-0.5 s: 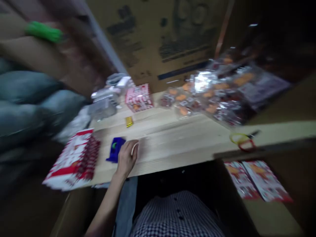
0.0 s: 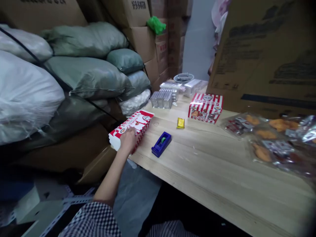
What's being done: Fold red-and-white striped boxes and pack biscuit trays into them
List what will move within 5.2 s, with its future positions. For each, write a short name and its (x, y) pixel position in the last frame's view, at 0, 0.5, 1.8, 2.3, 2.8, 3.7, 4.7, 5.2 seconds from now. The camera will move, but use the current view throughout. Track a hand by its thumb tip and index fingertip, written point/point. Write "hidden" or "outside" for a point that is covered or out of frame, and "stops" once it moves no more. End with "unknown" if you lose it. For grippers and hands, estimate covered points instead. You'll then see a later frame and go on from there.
red-and-white striped folding box: (133, 126) (127, 103) (209, 226) (219, 209) (217, 205) (210, 201) (203, 219) (204, 220)
left hand: (139, 133)/(135, 130) (122, 126)/(123, 121) (202, 207)/(200, 187) (218, 198)/(217, 184) (209, 186)/(210, 179) (197, 166)/(199, 159) (192, 174)/(190, 176) (193, 175)/(191, 173)

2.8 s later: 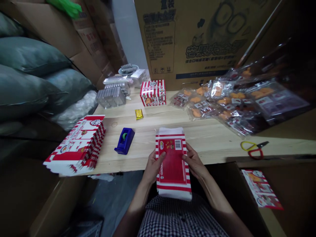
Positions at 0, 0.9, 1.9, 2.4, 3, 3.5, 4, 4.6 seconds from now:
red-and-white striped folding box: (173, 163) (165, 163) (166, 178) (167, 178) (168, 179) (166, 179) (167, 181) (168, 181)
left hand: (166, 153)/(167, 148) (153, 143)/(154, 137) (153, 152)/(153, 154) (155, 152)/(153, 152) (162, 152)/(160, 152) (160, 153)/(167, 151) (153, 148)/(161, 153) (160, 152)/(164, 153)
right hand: (182, 155)/(179, 140) (179, 146)/(178, 134) (174, 150)/(174, 150) (174, 149)/(177, 150) (169, 150)/(168, 150) (171, 151)/(167, 151) (173, 149)/(171, 148) (172, 151)/(170, 149)

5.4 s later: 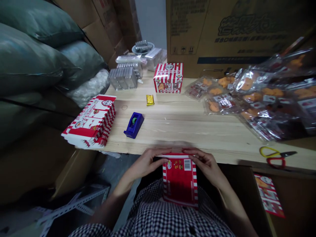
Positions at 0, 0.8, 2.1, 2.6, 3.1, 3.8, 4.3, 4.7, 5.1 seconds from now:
red-and-white striped folding box: (180, 178) (174, 174) (175, 171) (175, 172) (176, 164) (175, 164) (172, 169) stops
left hand: (168, 161)/(173, 150) (171, 165)/(175, 161) (164, 142)/(167, 139) (171, 169)/(170, 153) (168, 150)/(168, 139) (158, 140)/(154, 131) (160, 146)/(160, 147) (163, 144)/(161, 132) (161, 144)/(164, 145)
right hand: (191, 156)/(185, 152) (184, 170)/(180, 162) (185, 147)/(181, 137) (189, 164)/(181, 158) (192, 150)/(185, 143) (190, 142)/(188, 130) (183, 144)/(180, 144) (183, 144)/(186, 136) (180, 147)/(178, 144)

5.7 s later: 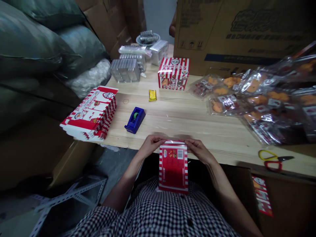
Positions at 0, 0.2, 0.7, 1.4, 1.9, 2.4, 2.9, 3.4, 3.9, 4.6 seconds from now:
red-and-white striped folding box: (173, 167) (174, 168) (175, 168) (175, 171) (179, 155) (176, 167) (177, 167) (177, 166) (174, 161) (172, 157)
left hand: (166, 141)/(168, 141) (168, 142)/(167, 143) (171, 143)/(169, 144) (168, 153)/(171, 147) (166, 152)/(173, 149) (164, 163)/(169, 156) (167, 163)/(172, 156) (166, 162)/(170, 155) (165, 151)/(166, 145) (131, 123)/(130, 126)
right hand: (185, 142)/(179, 140) (184, 142)/(180, 139) (183, 145)/(180, 143) (188, 152)/(184, 147) (196, 154)/(191, 149) (182, 164)/(180, 157) (182, 167)/(179, 151) (180, 165)/(177, 150) (185, 158)/(181, 149) (185, 147)/(183, 141)

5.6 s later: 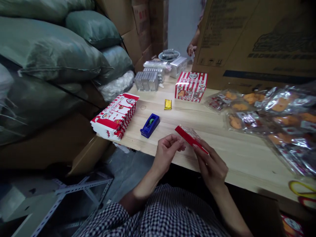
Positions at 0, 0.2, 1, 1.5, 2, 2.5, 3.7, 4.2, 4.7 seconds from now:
red-and-white striped folding box: (192, 140) (192, 139) (199, 139) (200, 142) (204, 142) (192, 152) (188, 152) (185, 145) (186, 144)
left hand: (184, 141)/(185, 145) (184, 141)/(185, 145) (184, 140)/(182, 147) (183, 140)/(185, 149) (184, 140)/(187, 149) (172, 136)/(172, 134) (188, 140)/(188, 142) (182, 138)/(183, 133) (180, 140)/(182, 136)
right hand: (198, 155)/(194, 147) (198, 156)/(193, 148) (196, 157)/(187, 150) (192, 159)/(185, 152) (195, 161)/(188, 154) (210, 148)/(209, 142) (204, 145)/(203, 139) (237, 126)/(245, 123) (250, 113)/(252, 114)

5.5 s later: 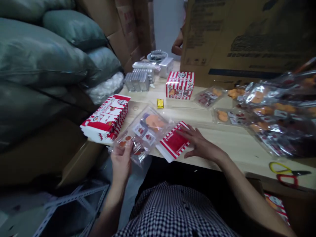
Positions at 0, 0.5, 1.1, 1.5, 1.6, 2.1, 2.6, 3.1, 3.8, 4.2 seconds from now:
red-and-white striped folding box: (175, 141) (176, 142) (179, 142) (180, 141) (179, 142) (179, 140) (181, 140) (181, 139) (174, 134) (188, 135)
clear wrapped biscuit tray: (142, 134) (136, 157) (146, 153) (148, 151) (150, 151) (153, 143) (157, 134) (160, 130) (166, 128) hidden
left hand: (133, 142)/(128, 134) (128, 163)/(126, 156) (139, 152)/(142, 147) (145, 149)/(147, 147) (147, 148)/(149, 147) (149, 144)/(148, 140) (151, 135)/(156, 130) (152, 131)/(155, 125) (163, 133)/(168, 125) (185, 140)/(192, 134)
right hand: (185, 156)/(175, 134) (176, 156)/(163, 134) (176, 156)/(165, 133) (176, 157)/(166, 135) (175, 158)/(165, 136) (172, 152)/(167, 132) (170, 151)/(171, 128) (168, 149)/(174, 125) (163, 145)/(182, 124) (185, 144)/(208, 131)

